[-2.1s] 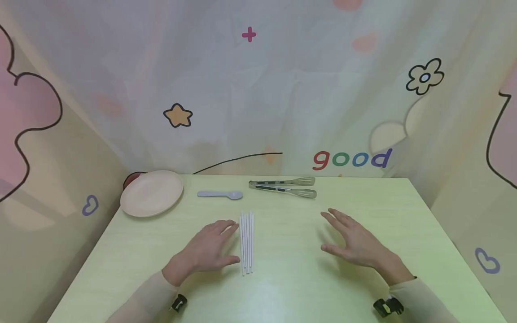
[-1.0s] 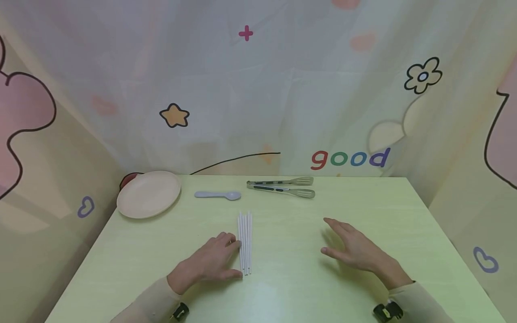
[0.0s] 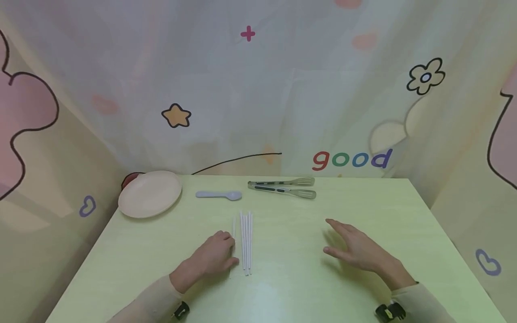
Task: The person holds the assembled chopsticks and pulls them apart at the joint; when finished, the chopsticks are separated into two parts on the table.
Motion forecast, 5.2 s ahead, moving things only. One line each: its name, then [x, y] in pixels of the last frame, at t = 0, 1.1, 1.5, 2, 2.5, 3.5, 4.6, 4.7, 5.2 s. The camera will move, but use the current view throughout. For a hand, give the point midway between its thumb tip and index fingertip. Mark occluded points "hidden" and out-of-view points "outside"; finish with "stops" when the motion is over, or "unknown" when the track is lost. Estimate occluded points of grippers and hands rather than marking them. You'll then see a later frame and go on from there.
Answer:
white chopstick tip half: [235, 253] [223, 247] [221, 247] [217, 248] [215, 240] [225, 218] [245, 208] [246, 208] [259, 209]
white chopstick handle half: [234, 227] [234, 230] [234, 230] [235, 232] [238, 227] [250, 210] [273, 207] [274, 208] [288, 208]
left hand: [239, 249] [225, 246] [221, 246] [222, 243] [222, 234] [231, 215] [248, 205] [250, 205] [261, 205]
right hand: [323, 229] [327, 230] [327, 232] [328, 235] [328, 232] [321, 216] [298, 204] [296, 204] [285, 207]

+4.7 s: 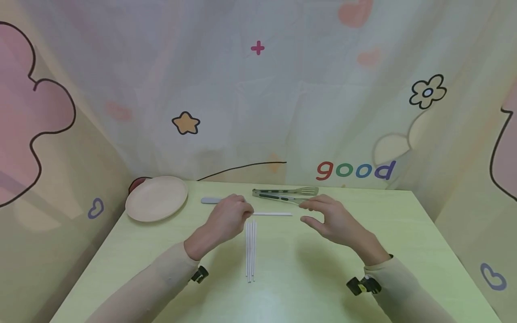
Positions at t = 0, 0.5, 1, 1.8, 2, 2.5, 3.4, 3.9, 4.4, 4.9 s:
white chopstick tip half: [251, 214] [264, 214] [270, 216] [230, 201] [241, 206] [250, 207] [264, 212] [271, 216] [273, 224] [273, 226]
white chopstick handle half: [279, 214] [292, 214] [293, 217] [330, 207] [317, 210] [320, 215] [324, 229] [328, 235] [328, 244] [325, 253]
left hand: [254, 211] [266, 211] [272, 213] [237, 200] [244, 203] [254, 205] [264, 209] [271, 213] [272, 220] [274, 221]
right hand: [300, 211] [290, 213] [284, 216] [323, 204] [315, 207] [317, 212] [322, 225] [323, 231] [323, 240] [321, 249]

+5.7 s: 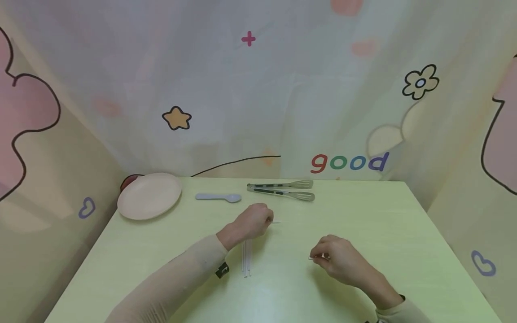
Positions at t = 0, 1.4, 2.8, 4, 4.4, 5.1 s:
white chopstick tip half: [271, 223] [276, 232] [272, 233] stops
white chopstick handle half: [317, 258] [318, 268] [316, 269] stops
left hand: [271, 218] [277, 226] [269, 223] [244, 234] [245, 241] [244, 244]
right hand: [311, 253] [312, 263] stops

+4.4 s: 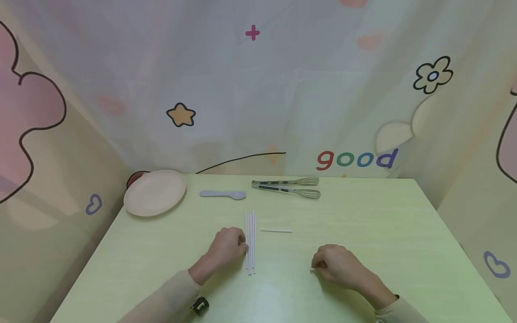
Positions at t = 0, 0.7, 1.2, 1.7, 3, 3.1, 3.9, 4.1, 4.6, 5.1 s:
white chopstick handle half: [317, 269] [319, 270] [319, 270] [319, 271] [319, 272] [319, 272] [328, 272] stops
white chopstick tip half: [247, 256] [246, 255] [243, 254] [238, 247] [225, 246] [225, 246] [228, 232] [229, 229] [238, 223] [244, 217]
white chopstick handle half: [246, 226] [246, 226] [245, 226] [244, 224] [240, 223] [240, 223] [248, 213] [253, 212] [265, 210] [275, 210]
left hand: [250, 239] [248, 241] [243, 243] [240, 242] [230, 239] [230, 238] [233, 228] [235, 225] [242, 218] [248, 213]
right hand: [314, 261] [315, 264] [315, 264] [315, 264] [317, 267] [317, 266] [313, 250] [311, 244] [306, 229] [298, 218]

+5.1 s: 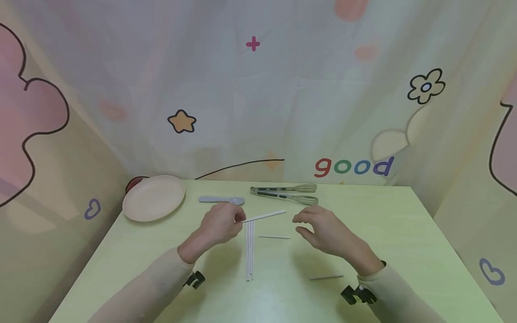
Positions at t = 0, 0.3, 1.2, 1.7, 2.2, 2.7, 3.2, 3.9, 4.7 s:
white chopstick tip half: [242, 222] [247, 220] [258, 218] [262, 218] [219, 202] [237, 210] [246, 210] [259, 210] [271, 215]
white chopstick handle half: [273, 214] [277, 215] [284, 217] [286, 218] [334, 207] [320, 215] [320, 217] [322, 226] [325, 240]
left hand: [246, 218] [250, 216] [260, 215] [265, 214] [227, 200] [241, 207] [250, 208] [260, 207] [271, 212]
right hand: [296, 223] [290, 219] [281, 215] [284, 214] [328, 203] [319, 210] [319, 213] [321, 222] [323, 235]

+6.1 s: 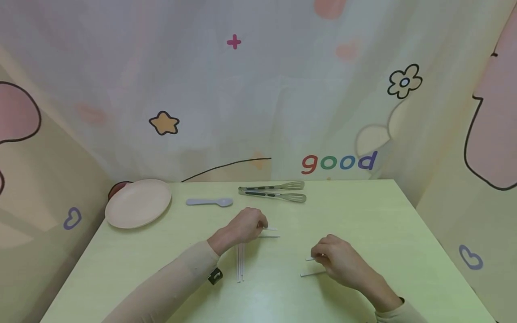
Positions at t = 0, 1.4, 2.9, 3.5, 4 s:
white chopstick handle half: [315, 258] [316, 265] [312, 269] stops
left hand: [266, 223] [269, 226] [268, 228] [253, 229] [238, 238]
right hand: [313, 252] [313, 258] [309, 260] stops

